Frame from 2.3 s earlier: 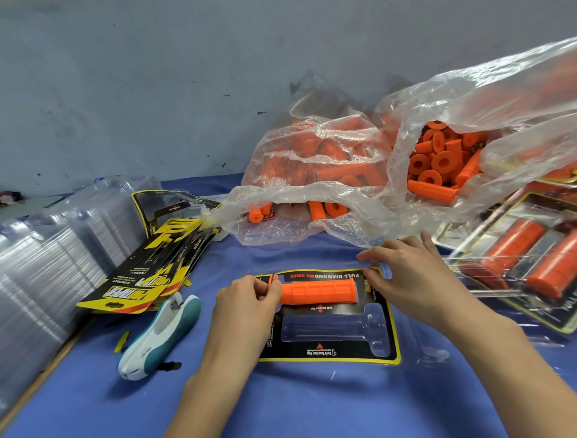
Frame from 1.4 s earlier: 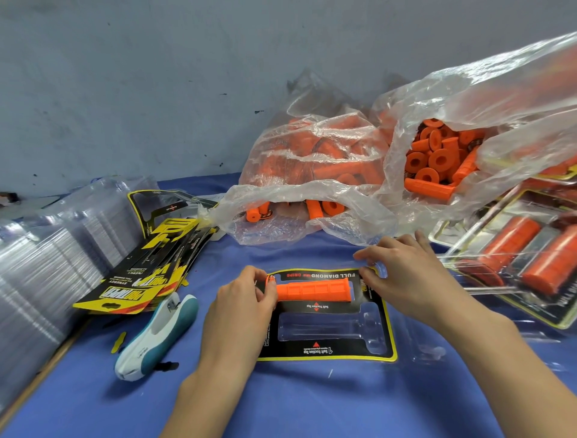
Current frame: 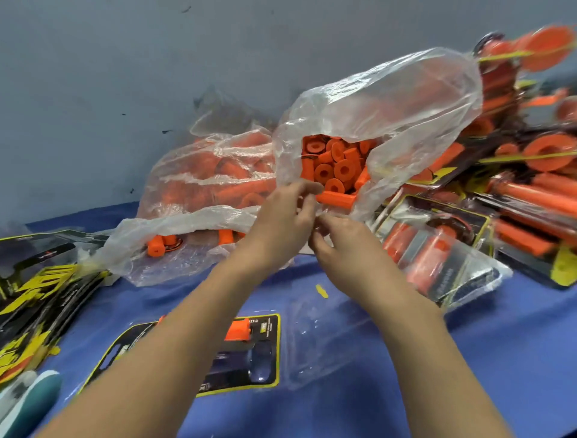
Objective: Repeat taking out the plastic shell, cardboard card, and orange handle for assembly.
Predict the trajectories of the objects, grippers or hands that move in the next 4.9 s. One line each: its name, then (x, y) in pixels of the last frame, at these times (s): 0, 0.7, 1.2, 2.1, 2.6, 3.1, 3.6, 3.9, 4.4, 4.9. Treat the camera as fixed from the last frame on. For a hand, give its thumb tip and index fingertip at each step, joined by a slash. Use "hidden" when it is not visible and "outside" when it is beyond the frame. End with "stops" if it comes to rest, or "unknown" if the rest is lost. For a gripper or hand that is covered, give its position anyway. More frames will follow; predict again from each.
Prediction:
clear plastic clamshell package: (230, 357) (230, 357) (230, 357) (230, 357) (230, 357) (230, 357) (230, 357) (230, 357) (213, 359) (212, 357)
black and yellow cardboard card: (225, 354) (225, 354) (225, 354) (225, 354) (225, 354) (225, 354) (225, 354) (225, 354) (202, 356) (204, 356)
orange handle grip: (335, 200) (329, 189) (322, 178) (228, 251) (219, 250) (143, 264) (149, 251) (211, 294) (246, 342) (246, 349)
right hand: (311, 229)/(306, 235) (357, 210)/(348, 209) (331, 205)/(339, 174) (233, 235)/(212, 236) (215, 237)/(203, 234) (135, 290)/(144, 265) (122, 301)/(140, 269) (259, 263)/(249, 257) (271, 289)/(264, 276) (263, 301)/(261, 290)

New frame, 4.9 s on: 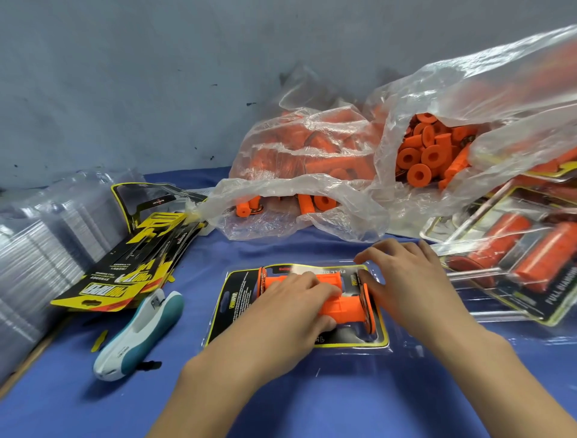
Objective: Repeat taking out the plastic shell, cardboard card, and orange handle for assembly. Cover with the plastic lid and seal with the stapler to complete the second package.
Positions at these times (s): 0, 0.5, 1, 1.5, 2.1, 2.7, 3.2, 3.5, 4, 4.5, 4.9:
clear plastic clamshell package: (316, 307) (314, 306) (303, 308) (303, 307) (306, 305) (303, 308) (286, 307) (286, 301) (285, 289) (285, 290) (281, 292)
black and yellow cardboard card: (299, 307) (301, 306) (300, 307) (300, 307) (298, 306) (289, 309) (283, 310) (283, 303) (280, 292) stops
orange handle grip: (302, 282) (302, 282) (302, 282) (299, 288) (296, 288) (291, 287) (287, 290) (289, 284) (290, 276) stops
orange handle grip: (337, 309) (334, 316) (322, 318) (324, 321) (321, 320) (316, 311) (311, 314) (309, 309) (310, 293) (316, 293) (315, 299)
left hand: (337, 311)/(345, 282) (340, 306)/(345, 285) (209, 278)/(210, 296) (217, 301)/(222, 315) (220, 301)/(220, 308) (218, 298)/(215, 307) (215, 299)/(216, 310) (210, 297)/(215, 310) (299, 342)/(298, 321) (306, 314)/(301, 317) (320, 325)/(320, 319)
right hand: (360, 268)/(355, 258) (356, 270)/(352, 268) (359, 268)/(356, 264) (380, 269)/(363, 253) (456, 346)/(518, 327) (419, 320)/(450, 294) (329, 329)/(329, 302) (341, 360)/(312, 327) (357, 345)/(319, 319) (362, 319)/(351, 307) (352, 317)/(355, 321)

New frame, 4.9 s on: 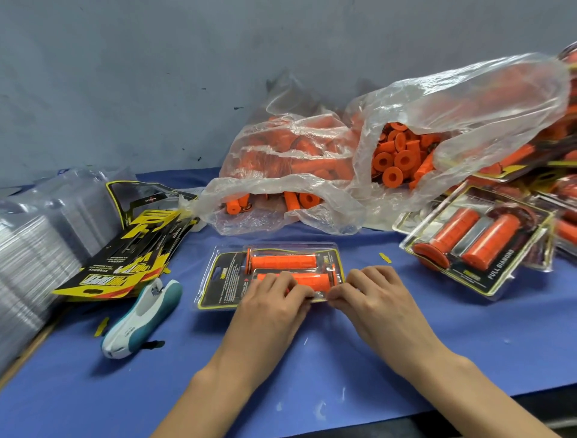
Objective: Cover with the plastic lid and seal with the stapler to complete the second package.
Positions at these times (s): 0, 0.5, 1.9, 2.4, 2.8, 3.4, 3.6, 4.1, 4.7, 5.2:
clear plastic clamshell package: (272, 275) (287, 277) (307, 274) (297, 286) (298, 287) (299, 277) (301, 282) (306, 287) (302, 276) (313, 276)
black and yellow cardboard card: (270, 276) (286, 277) (305, 275) (296, 288) (297, 289) (300, 278) (301, 282) (306, 287) (302, 276) (313, 276)
orange handle grip: (281, 262) (292, 264) (300, 263) (287, 269) (285, 269) (281, 268) (284, 277) (284, 283) (291, 284) (305, 285)
orange handle grip: (302, 282) (313, 283) (329, 279) (324, 267) (321, 264) (308, 253) (302, 258) (299, 260) (286, 260) (292, 265)
left hand: (308, 300)/(307, 297) (292, 293)/(283, 303) (279, 323)/(295, 315) (294, 331)/(294, 325) (261, 316)/(272, 312) (266, 299)/(272, 298) (294, 314)/(300, 314) (291, 313)/(286, 317) (269, 293)/(264, 298) (279, 295)/(275, 301)
right hand: (334, 294)/(337, 297) (357, 288)/(357, 292) (320, 315)/(317, 314) (319, 319)/(305, 311) (329, 316)/(315, 308) (332, 309)/(332, 302) (329, 327)/(317, 311) (334, 329)/(325, 315) (334, 304)/(341, 310) (333, 299)/(335, 303)

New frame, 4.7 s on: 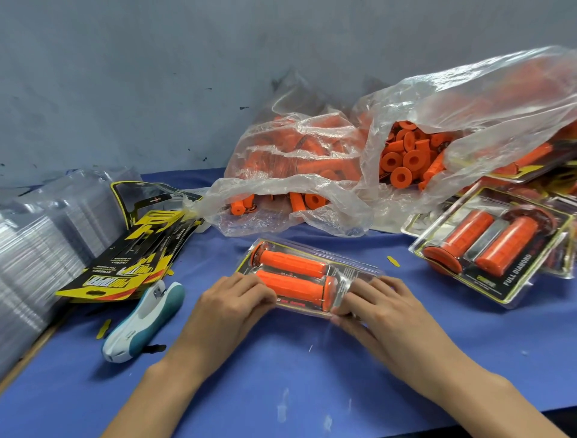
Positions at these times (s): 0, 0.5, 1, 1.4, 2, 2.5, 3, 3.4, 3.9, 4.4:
clear plastic clamshell package: (307, 280) (318, 280) (334, 277) (340, 285) (339, 290) (353, 289) (351, 293) (352, 291) (356, 292) (348, 291)
black and yellow cardboard card: (307, 280) (318, 280) (334, 277) (340, 285) (339, 290) (353, 289) (351, 293) (352, 291) (356, 292) (348, 291)
orange handle grip: (296, 288) (310, 289) (321, 290) (335, 295) (337, 294) (360, 294) (365, 288) (366, 289) (368, 292) (363, 289)
orange handle grip: (290, 263) (296, 268) (303, 269) (306, 274) (305, 278) (317, 286) (319, 289) (321, 289) (326, 287) (319, 289)
left hand: (273, 298)/(267, 302) (283, 300)/(279, 305) (289, 317)/(283, 318) (244, 271)/(250, 278) (272, 287)/(267, 304) (270, 320)/(278, 303) (281, 310)/(286, 313) (285, 312)/(283, 311) (294, 318)/(296, 318) (296, 311)/(280, 310)
right hand: (340, 310)/(348, 316) (339, 304)/(341, 308) (323, 312)/(318, 311) (309, 325)/(312, 329) (315, 339)/(294, 330) (302, 336)/(305, 331) (304, 331)/(308, 331) (312, 327)/(315, 331) (311, 321)/(317, 339) (306, 323)/(316, 339)

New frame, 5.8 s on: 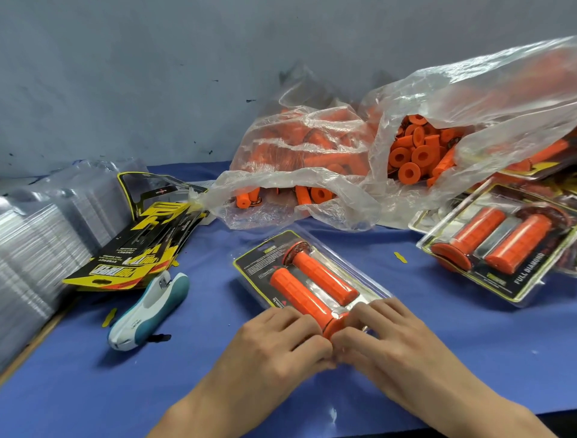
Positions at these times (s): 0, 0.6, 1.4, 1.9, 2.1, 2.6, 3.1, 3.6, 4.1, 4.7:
clear plastic clamshell package: (308, 284) (312, 286) (311, 279) (306, 277) stops
black and yellow cardboard card: (305, 282) (309, 284) (308, 278) (303, 276) stops
orange handle grip: (322, 275) (323, 269) (322, 265) (318, 262) stops
orange handle grip: (305, 301) (317, 300) (320, 291) (320, 288) (317, 290) (309, 288) stops
teal and white stapler: hidden hidden hidden hidden hidden (171, 291) (182, 274) (263, 347) (283, 342) (286, 346)
left hand: (334, 348)/(316, 352) (278, 304)/(277, 308) (271, 295)/(270, 287) (317, 305)/(314, 310) (315, 312)/(313, 315) (189, 300)/(156, 283) (174, 227)/(206, 239) (288, 291)/(304, 338) (307, 287)/(321, 328) (309, 292)/(321, 334)
right hand: (338, 344)/(337, 347) (354, 339)/(360, 338) (353, 328)/(366, 330) (346, 322)/(345, 315) (331, 321)/(333, 317) (328, 322)/(331, 321) (325, 322)/(329, 321) (326, 321)/(330, 320) (324, 323)/(326, 322) (322, 327)/(325, 316)

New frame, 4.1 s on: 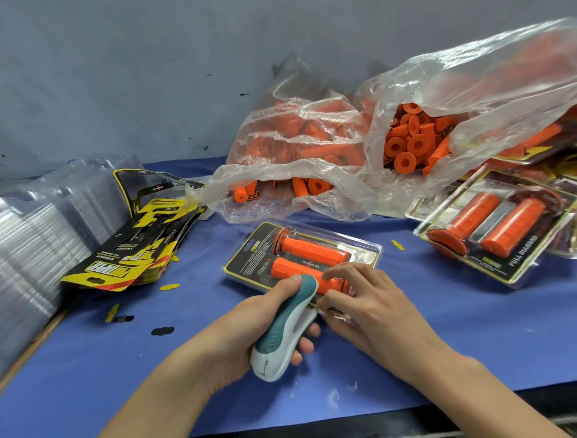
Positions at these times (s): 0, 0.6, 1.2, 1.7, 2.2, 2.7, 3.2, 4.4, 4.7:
clear plastic clamshell package: (302, 266) (304, 265) (308, 263) (310, 264) (311, 266) (317, 267) (326, 266) (334, 282) (334, 281)
black and yellow cardboard card: (299, 265) (302, 264) (305, 262) (307, 263) (308, 265) (314, 267) (323, 267) (333, 283) (333, 283)
orange handle grip: (312, 251) (313, 251) (317, 251) (317, 250) (319, 252) (324, 251) (327, 249) (321, 263) (316, 267)
orange handle grip: (307, 275) (308, 275) (305, 275) (312, 275) (318, 277) (332, 277) (355, 265) (362, 261) (353, 255)
teal and white stapler: (285, 327) (288, 332) (288, 339) (198, 285) (168, 301) stops
left hand: (307, 275)/(322, 315) (309, 280)/(322, 321) (311, 281)/(322, 326) (220, 282)/(189, 281) (313, 310)/(316, 298) (297, 298)/(298, 300) (297, 310)/(297, 311) (293, 309)/(298, 304) (276, 314)/(296, 297)
right hand: (324, 310)/(327, 309) (322, 314)/(326, 303) (316, 321)/(308, 286) (327, 308)/(323, 304) (340, 312)/(338, 308) (348, 300)/(357, 301) (364, 297)/(353, 286) (366, 309)/(340, 301) (371, 303)/(361, 296)

